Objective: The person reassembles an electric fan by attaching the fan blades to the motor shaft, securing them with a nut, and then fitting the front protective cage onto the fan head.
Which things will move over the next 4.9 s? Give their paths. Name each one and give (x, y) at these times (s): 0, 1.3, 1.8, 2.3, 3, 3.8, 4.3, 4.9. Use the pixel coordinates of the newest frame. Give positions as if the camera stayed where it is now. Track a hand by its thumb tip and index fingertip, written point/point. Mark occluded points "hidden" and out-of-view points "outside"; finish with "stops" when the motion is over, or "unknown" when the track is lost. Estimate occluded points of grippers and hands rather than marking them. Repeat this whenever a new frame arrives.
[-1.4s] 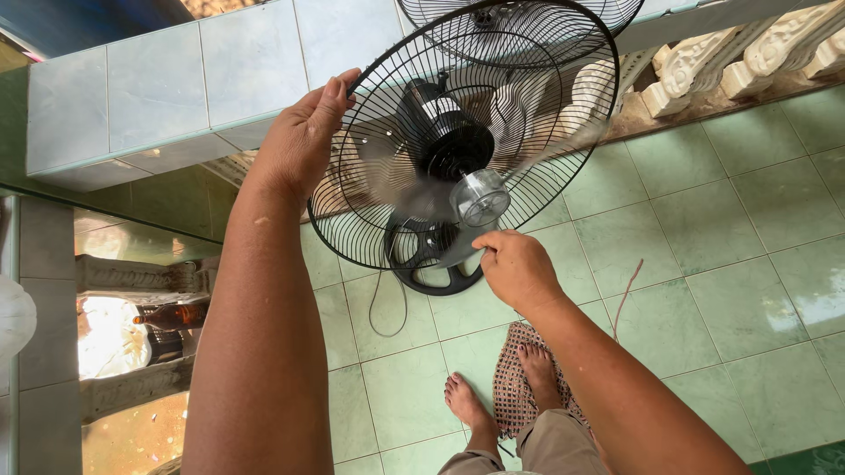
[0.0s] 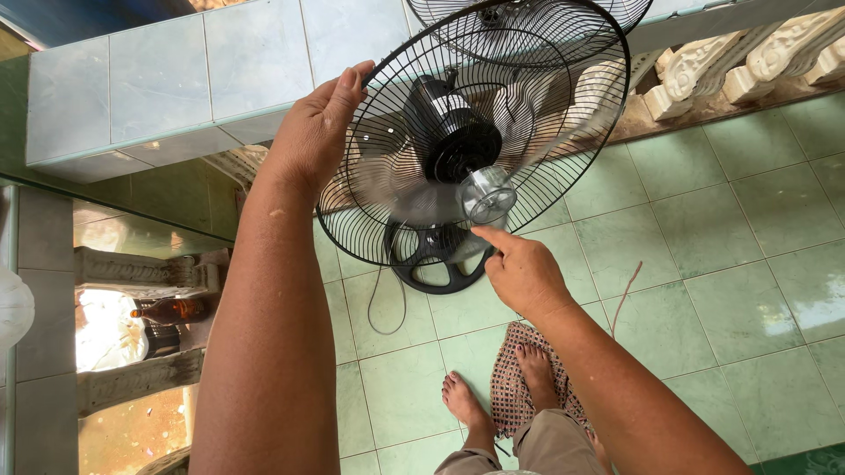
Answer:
left hand: (357, 73)/(369, 68) (355, 71)/(367, 65) (354, 70)/(368, 65) (355, 71)/(371, 67) (357, 85)/(351, 69) (477, 193)/(482, 225) (464, 192)/(455, 217) (456, 201)/(451, 211)
right hand: (494, 258)/(475, 229) (489, 241)/(484, 206) (510, 228)/(504, 188) (481, 246)/(475, 205) (482, 206)/(494, 208) (481, 205)/(486, 216) (480, 208)/(485, 217) (485, 243)/(488, 206)

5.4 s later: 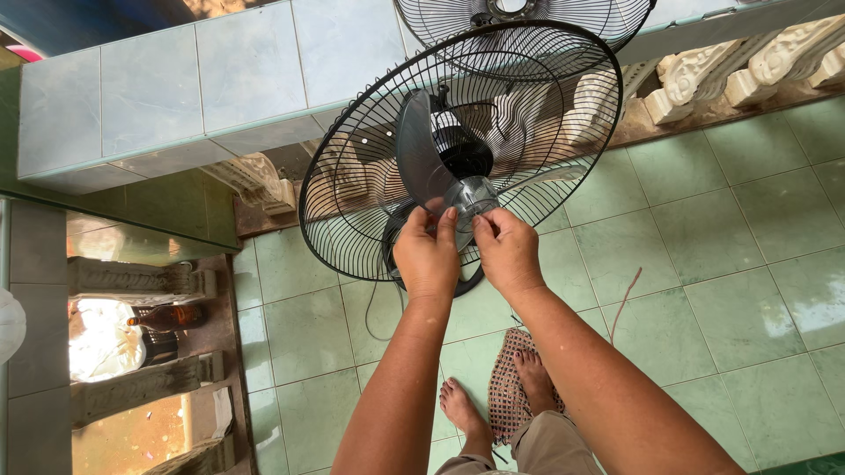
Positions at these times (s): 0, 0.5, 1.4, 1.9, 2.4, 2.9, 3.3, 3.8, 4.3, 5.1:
translucent grey fan blade: (471, 199) (476, 201) (472, 211) (461, 217) (476, 209) (468, 222) stops
black round blade nut: (481, 20) (481, 20) (481, 20) (481, 20) (481, 20) (481, 20) (481, 20) (481, 20) (521, 19) (619, 17)
left hand: (451, 211)/(442, 213) (466, 198)/(458, 191) (462, 276)/(469, 256) (475, 265)/(476, 250) (502, 232)/(504, 211) (655, 79)/(668, 16) (680, 42)/outside (621, 38)/outside (611, 34)/outside outside
right hand: (475, 219)/(477, 228) (477, 220)/(478, 230) (500, 238)/(501, 210) (518, 228)/(517, 208) (529, 199)/(525, 183) (662, 57)/(655, 35) (586, 30)/(583, 11) (505, 71)/(497, 40) (512, 61)/(509, 43) (654, 6)/outside

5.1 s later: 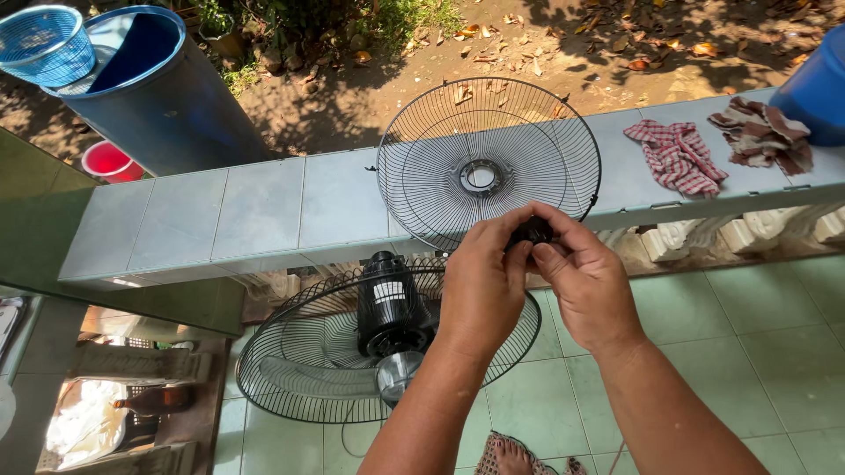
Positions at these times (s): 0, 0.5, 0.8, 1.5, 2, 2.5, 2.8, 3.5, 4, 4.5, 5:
translucent grey fan blade: (399, 376) (399, 376) (422, 364) (422, 359) (428, 348) stops
black round blade nut: (533, 234) (467, 340) (458, 371) (444, 376) (443, 379) (441, 381) (439, 382) (440, 379) (440, 380) (448, 386) (461, 385)
left hand: (524, 243)/(525, 208) (457, 361)/(454, 331) (427, 388)/(428, 363) (409, 384)/(417, 341) (414, 388)/(430, 343) (420, 406)/(430, 344) (417, 400)/(429, 343) (398, 407)/(413, 385) (418, 378)/(401, 342) (421, 366)/(413, 339) (414, 361)/(412, 334)
right hand: (541, 248)/(533, 209) (453, 370)/(461, 329) (438, 397)/(454, 365) (457, 365)/(436, 373) (432, 359)/(427, 372) (431, 362)/(426, 376) (430, 363)/(425, 377) (433, 359)/(426, 367) (430, 362)/(425, 371) (445, 369)/(435, 374) (468, 384)/(451, 372)

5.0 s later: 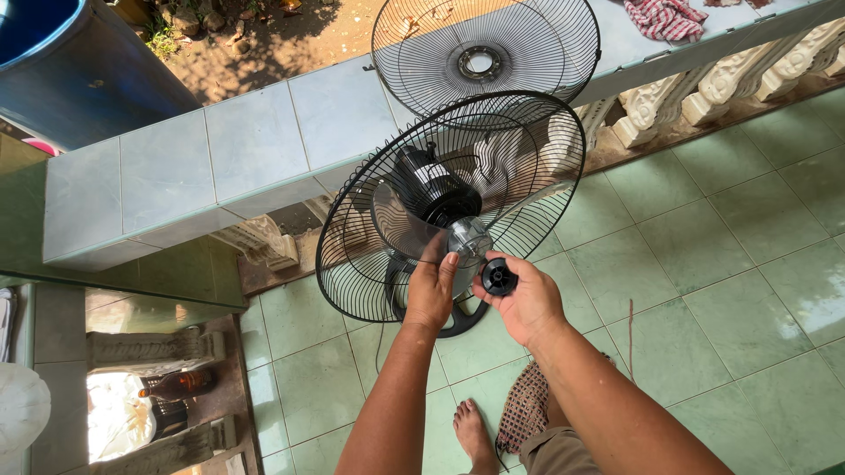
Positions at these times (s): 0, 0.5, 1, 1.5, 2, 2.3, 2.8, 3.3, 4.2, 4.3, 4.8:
black round blade nut: (499, 277) (492, 273) (487, 265) (481, 256) stops
right hand: (513, 261)/(492, 258) (508, 260)/(494, 251) (494, 267)/(498, 256) (475, 266)/(490, 249) (471, 268)/(484, 246) (472, 259)/(490, 251) (484, 248)/(476, 271) (473, 260)/(488, 257) (474, 268)/(491, 248) (474, 269)/(488, 246) (484, 251)/(493, 265)

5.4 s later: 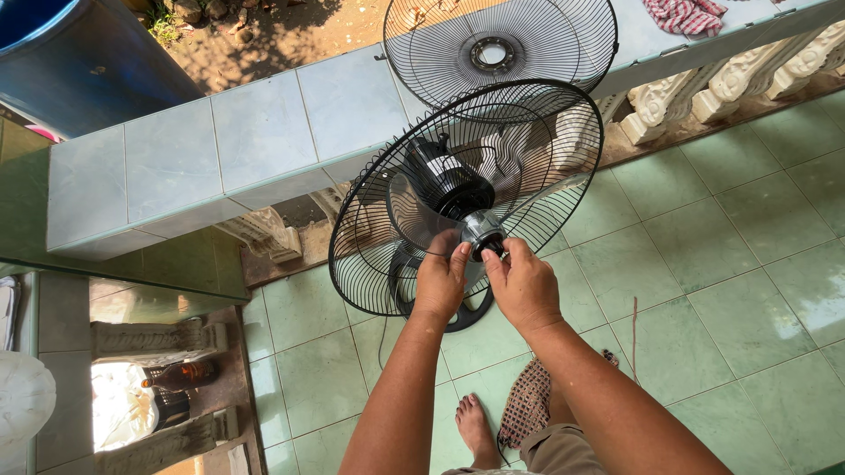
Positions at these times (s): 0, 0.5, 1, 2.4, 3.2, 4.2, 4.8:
black round blade nut: (491, 245) (491, 246) (489, 244) (505, 258) (490, 248) stops
right hand: (487, 254)/(503, 252) (481, 265)/(502, 242) (487, 246)/(504, 261) (493, 270)/(511, 248) (484, 266)/(493, 241) (489, 256)/(500, 242) (484, 262)/(499, 241)

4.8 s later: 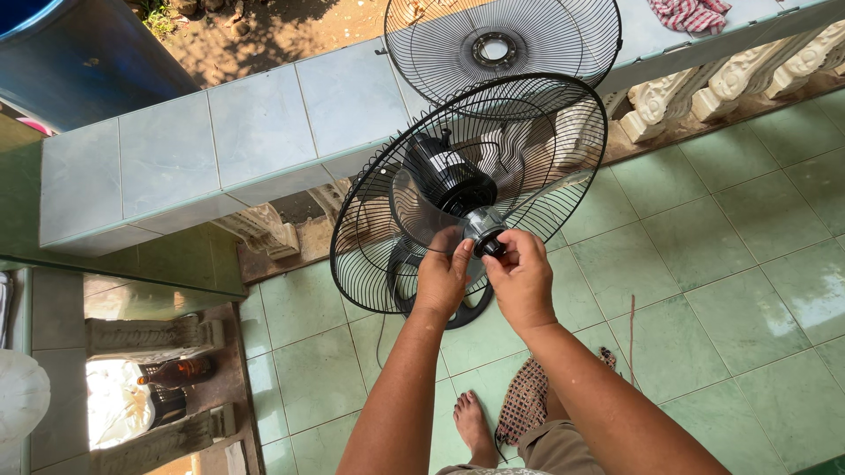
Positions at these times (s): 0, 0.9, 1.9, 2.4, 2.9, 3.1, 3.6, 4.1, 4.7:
black round blade nut: (492, 244) (493, 242) (494, 243) (493, 245) (495, 244) (496, 250) (502, 266) stops
left hand: (471, 241)/(463, 232) (470, 241)/(464, 231) (471, 242)/(464, 232) (472, 241)/(466, 234) (473, 241)/(466, 234) (473, 240)/(465, 234) (468, 237)/(462, 228) (487, 256)/(449, 206) (478, 251)/(458, 200)
right hand: (484, 258)/(500, 237) (490, 257)/(495, 240) (488, 248)/(506, 251) (511, 230)/(491, 270) (495, 242)/(500, 259) (508, 238)/(498, 266) (502, 254)/(495, 252) (507, 240)/(497, 250) (517, 253)/(495, 247)

